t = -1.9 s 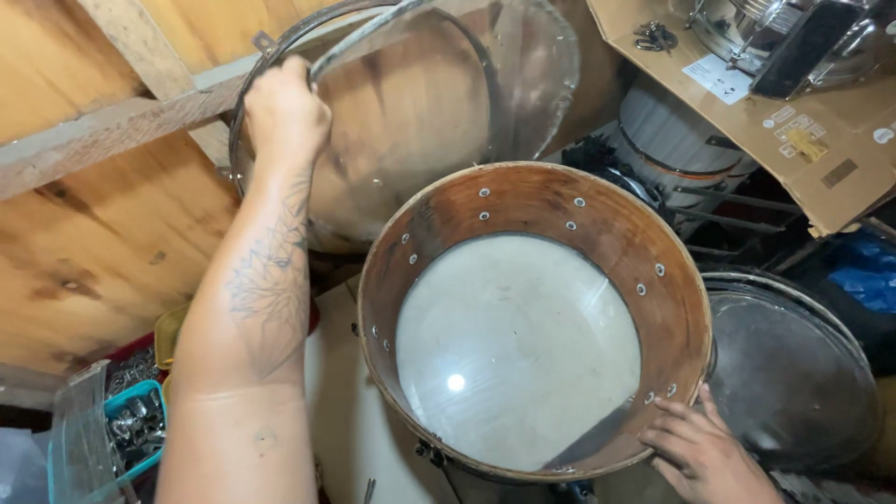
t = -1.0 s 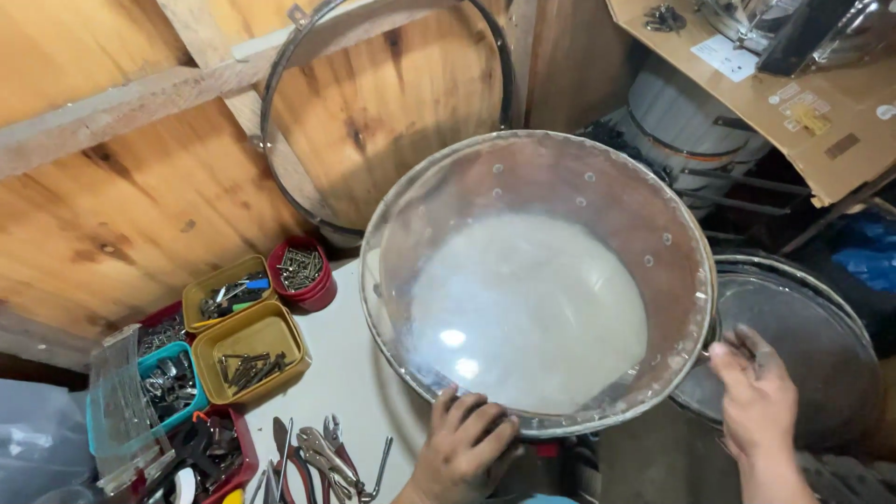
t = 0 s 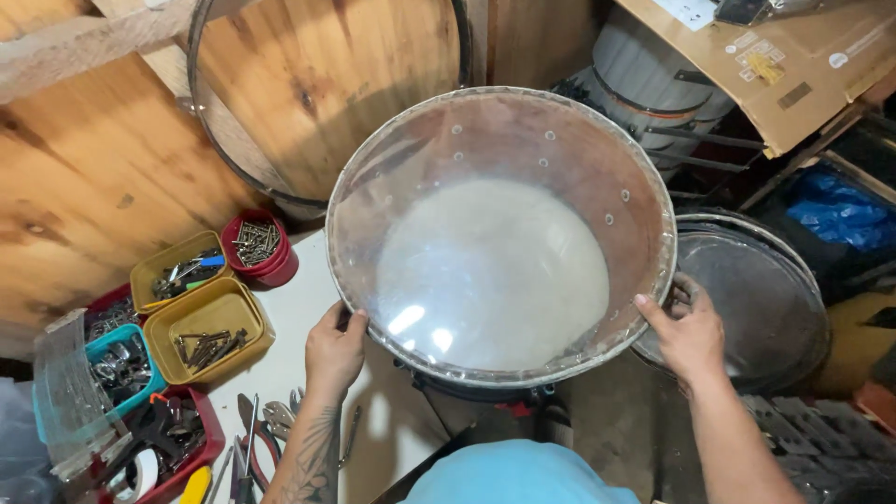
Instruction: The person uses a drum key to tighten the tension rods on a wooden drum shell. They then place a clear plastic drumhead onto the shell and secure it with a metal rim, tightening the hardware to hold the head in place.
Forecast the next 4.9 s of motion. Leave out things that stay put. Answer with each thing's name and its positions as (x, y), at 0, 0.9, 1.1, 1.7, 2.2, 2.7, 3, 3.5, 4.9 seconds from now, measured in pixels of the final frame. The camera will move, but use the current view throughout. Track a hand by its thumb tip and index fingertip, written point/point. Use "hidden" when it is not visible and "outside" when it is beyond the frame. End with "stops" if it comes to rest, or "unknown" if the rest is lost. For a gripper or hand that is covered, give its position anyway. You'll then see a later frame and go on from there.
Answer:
left hand: (362, 313)/(348, 302) (340, 274)/(341, 267) (338, 266)/(327, 262) (338, 266)/(320, 262) (333, 265)/(318, 259) (329, 243)/(318, 237) (329, 235)/(315, 230) (342, 310)/(336, 307) (339, 312)/(333, 308)
right hand: (636, 298)/(673, 279) (668, 255)/(674, 244) (676, 237)/(671, 233) (645, 158)/(640, 167) (640, 168)/(640, 174) (644, 180)/(644, 185) (649, 181)/(647, 181) (660, 206)/(659, 209) (593, 118)/(585, 126)

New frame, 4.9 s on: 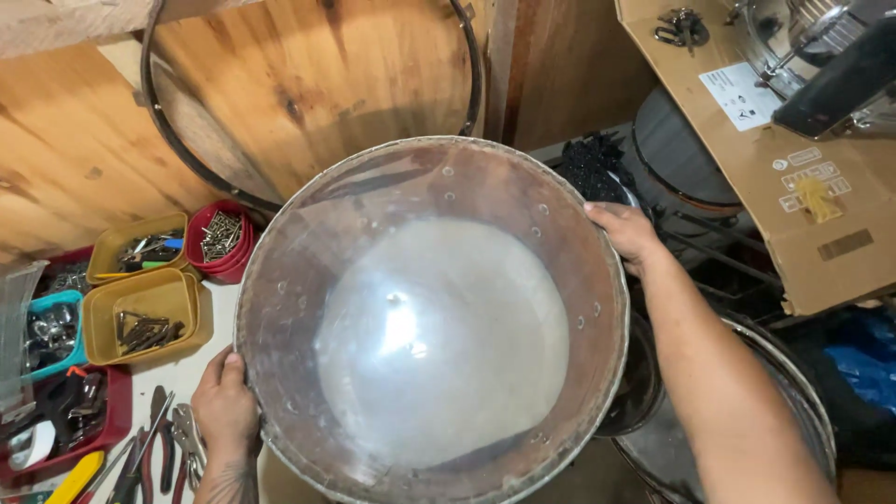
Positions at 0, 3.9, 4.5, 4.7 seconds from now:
black metal drum rim: (311, 73) (290, 73) (249, 43) (210, 13)
left hand: (231, 358)/(234, 347) (192, 21)/(172, 11) unknown

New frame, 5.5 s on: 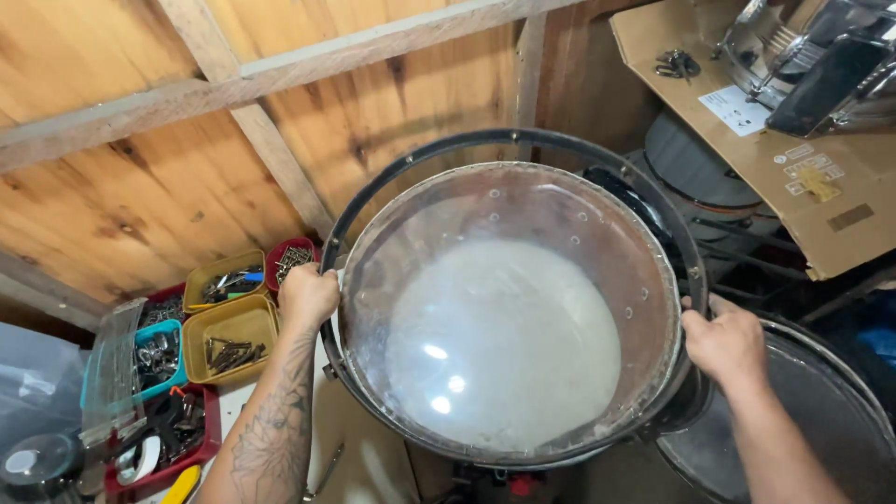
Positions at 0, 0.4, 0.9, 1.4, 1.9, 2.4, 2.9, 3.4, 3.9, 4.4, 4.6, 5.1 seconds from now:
left hand: (331, 273)/(333, 282) (339, 281)/(335, 293) (342, 282)/(334, 281) (329, 312)/(334, 309) (329, 311)/(330, 306) (335, 331)/(337, 333) (340, 311)/(325, 323) (332, 298)/(329, 306) (334, 326)/(328, 333) (329, 328)/(331, 331) stops
right hand: (689, 306)/(693, 308) (684, 318)/(686, 315) (681, 324)/(691, 313) (681, 327)/(691, 307) (679, 324)/(686, 307) (680, 290)/(689, 275) (677, 270)/(692, 261) (678, 329)/(692, 310) (688, 328)/(698, 306) (678, 316)/(683, 294) (681, 314)/(686, 292) (687, 308)/(692, 289)

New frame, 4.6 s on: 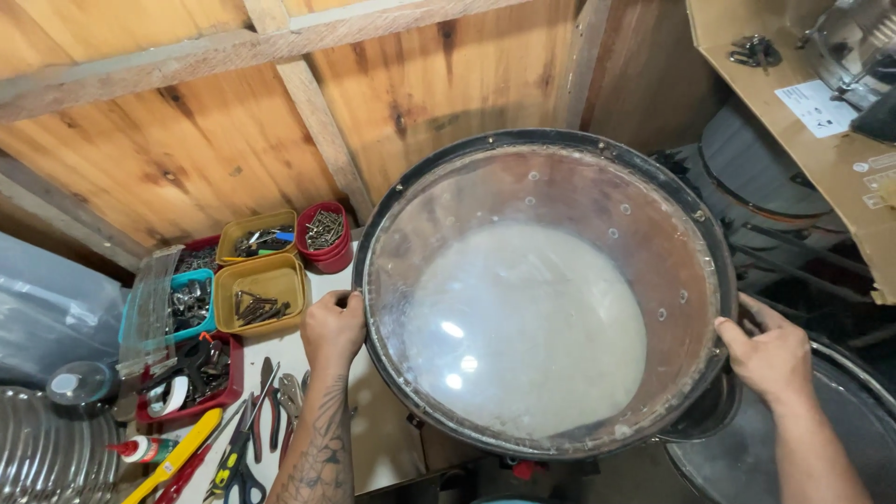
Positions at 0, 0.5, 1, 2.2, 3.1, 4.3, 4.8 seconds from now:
left hand: (355, 293)/(354, 297) (358, 298)/(360, 301) (357, 298)/(355, 301) (369, 215)/(351, 248) (365, 225)/(357, 252) (375, 327)/(370, 325) (369, 301)/(342, 294)
right hand: (721, 321)/(729, 298) (728, 316)/(736, 296) (722, 314)/(733, 297) (731, 298)/(739, 295) (726, 297)/(735, 291) (726, 282)/(728, 249) (719, 278)/(739, 259)

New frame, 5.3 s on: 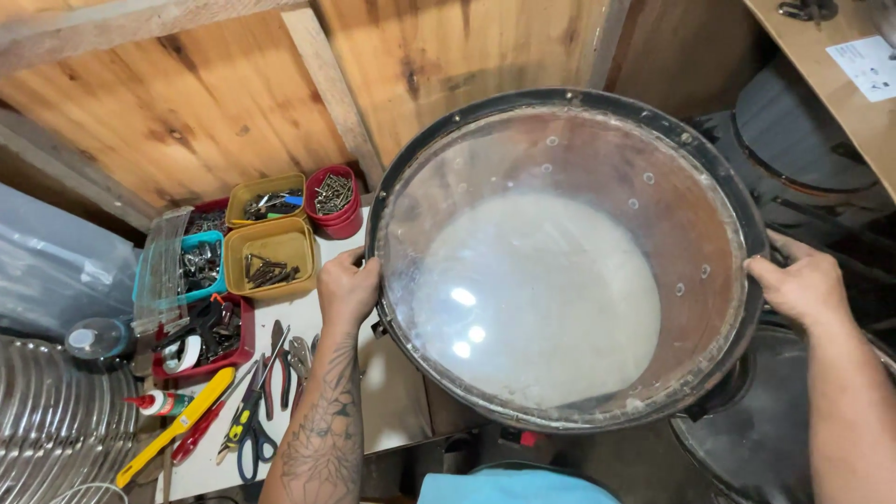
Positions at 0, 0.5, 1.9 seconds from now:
left hand: (376, 258)/(378, 254) (374, 246)/(369, 243) (374, 214)/(368, 232)
right hand: (752, 260)/(760, 236) (749, 243)/(753, 248) (733, 210)/(750, 216)

